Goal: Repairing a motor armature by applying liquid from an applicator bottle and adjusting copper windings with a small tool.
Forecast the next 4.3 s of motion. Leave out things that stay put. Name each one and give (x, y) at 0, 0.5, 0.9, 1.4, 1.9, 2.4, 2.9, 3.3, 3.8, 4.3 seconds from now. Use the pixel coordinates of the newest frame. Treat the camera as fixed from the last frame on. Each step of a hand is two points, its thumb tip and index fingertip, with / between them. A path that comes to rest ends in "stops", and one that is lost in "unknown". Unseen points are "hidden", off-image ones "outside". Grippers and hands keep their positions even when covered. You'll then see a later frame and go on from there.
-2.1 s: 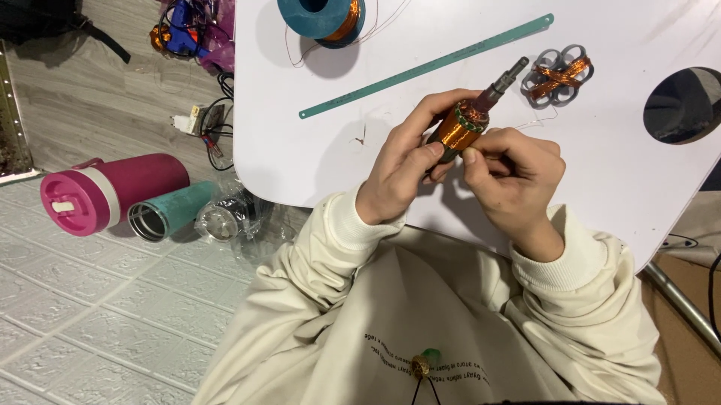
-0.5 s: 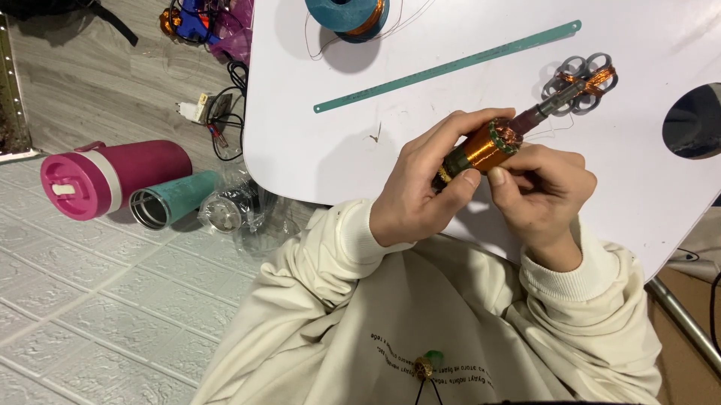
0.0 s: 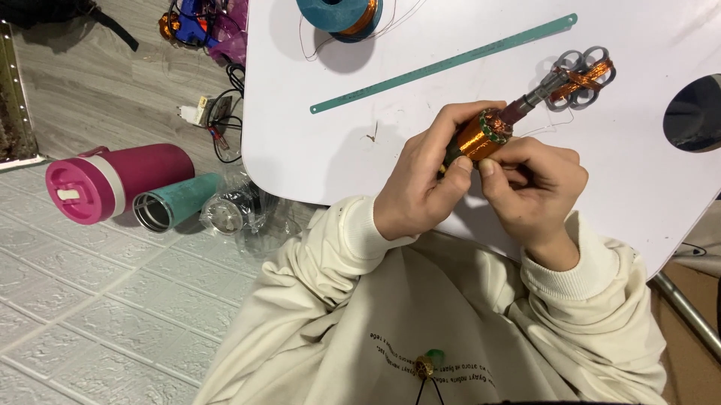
left hand: (472, 158)/(495, 108) (468, 154)/(498, 103) (470, 151)/(484, 95) (453, 156)/(486, 98) (460, 160)/(488, 105) (449, 159)/(483, 107) (459, 162)/(486, 106) (461, 165)/(488, 105) (460, 164)/(486, 105) (460, 155)/(483, 103)

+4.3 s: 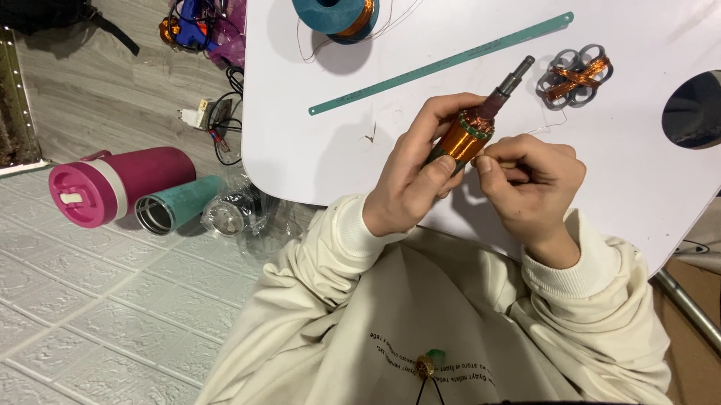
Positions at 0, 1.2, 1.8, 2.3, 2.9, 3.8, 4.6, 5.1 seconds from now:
copper-wound motor armature: (467, 134) (487, 119) (485, 127) (486, 129) (484, 129) (479, 124) stops
left hand: (457, 156)/(480, 103) (462, 134)/(476, 70) (461, 144)/(493, 100) (469, 143)/(495, 102) (477, 150)/(496, 105) (466, 145)/(493, 94) (460, 144)/(485, 89) (461, 149)/(485, 95)

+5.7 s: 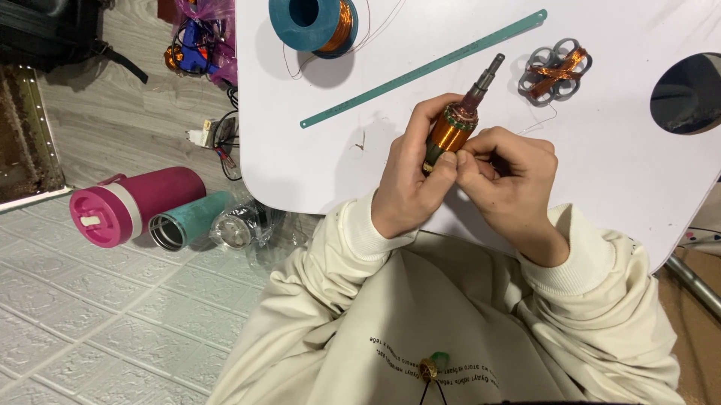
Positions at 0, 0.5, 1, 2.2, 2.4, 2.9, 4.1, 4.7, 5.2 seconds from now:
left hand: (451, 160)/(459, 101) (448, 135)/(463, 91) (437, 132)/(456, 85) (436, 135)/(458, 84) (436, 139)/(460, 87) (436, 145)/(459, 91) (455, 147)/(460, 87) (443, 139)/(463, 86) (434, 135)/(461, 90)

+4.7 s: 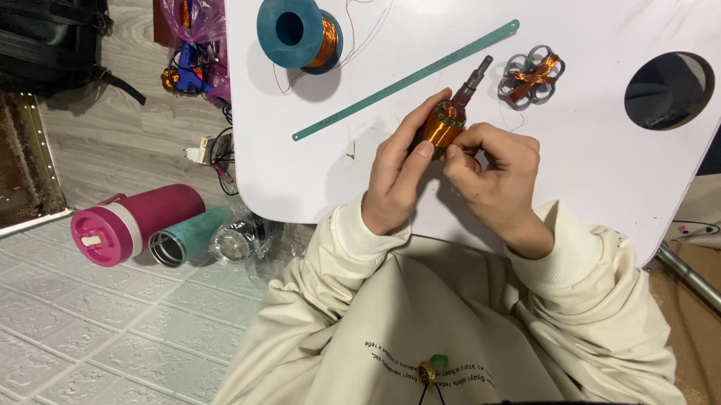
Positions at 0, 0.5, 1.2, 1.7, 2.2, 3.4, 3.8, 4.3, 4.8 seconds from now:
left hand: (426, 143)/(442, 92) (417, 140)/(441, 96) (438, 141)/(430, 89) (421, 127)/(437, 99) (409, 119)/(439, 93) (421, 133)/(438, 97) (421, 129)/(440, 89) (414, 127)/(441, 96) (430, 129)/(445, 98)
right hand: (450, 144)/(454, 159) (446, 144)/(448, 159) (448, 137)/(446, 150) (447, 136)/(445, 151) (453, 133)/(449, 144) (452, 135)/(449, 147) stops

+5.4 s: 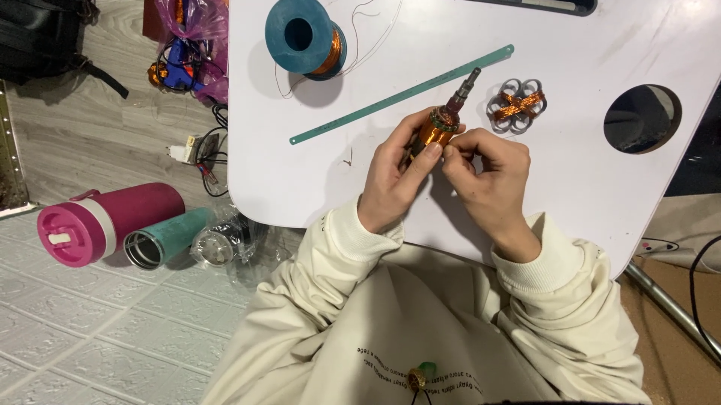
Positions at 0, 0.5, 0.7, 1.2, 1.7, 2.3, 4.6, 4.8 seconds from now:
copper-wound motor armature: (439, 127) (443, 126) (445, 126) (443, 127) (439, 131) (442, 124) (359, 71) (345, 75)
left hand: (437, 144)/(446, 109) (427, 135)/(442, 103) (428, 140)/(441, 104) (430, 147)/(440, 109) (424, 146)/(446, 115) (420, 143)/(437, 107) (342, 84)/(378, 70) (331, 94)/(368, 102)

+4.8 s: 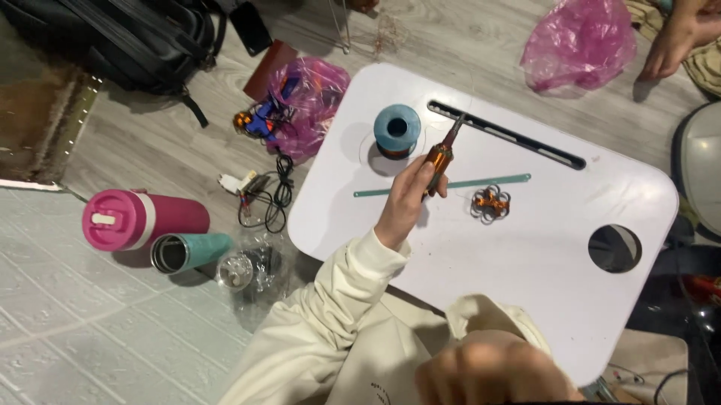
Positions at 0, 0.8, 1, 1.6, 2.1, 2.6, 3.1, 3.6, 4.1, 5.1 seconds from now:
copper-wound motor armature: (438, 159) (425, 174) (431, 166) (440, 165) (450, 187) (456, 195) (457, 201) stops
flower-shaped bobbin with copper wire: (490, 202) (490, 210) (505, 212) (539, 222) (529, 218) stops
left hand: (428, 166)/(445, 179) (420, 178)/(433, 185) (425, 172)/(436, 181) (433, 171)/(449, 170) (442, 193)/(457, 186) (446, 199)/(464, 194) (444, 208)/(467, 202) (456, 207)/(465, 203) (456, 204)/(470, 182) (450, 209)/(467, 185)
right hand: (584, 393)/outside (488, 230)/(493, 201) (505, 233)/(512, 204) (549, 242)/(550, 229) (477, 218)/(483, 196) (461, 210)/(460, 216) (463, 213)/(462, 218) (465, 212)/(463, 218) stops

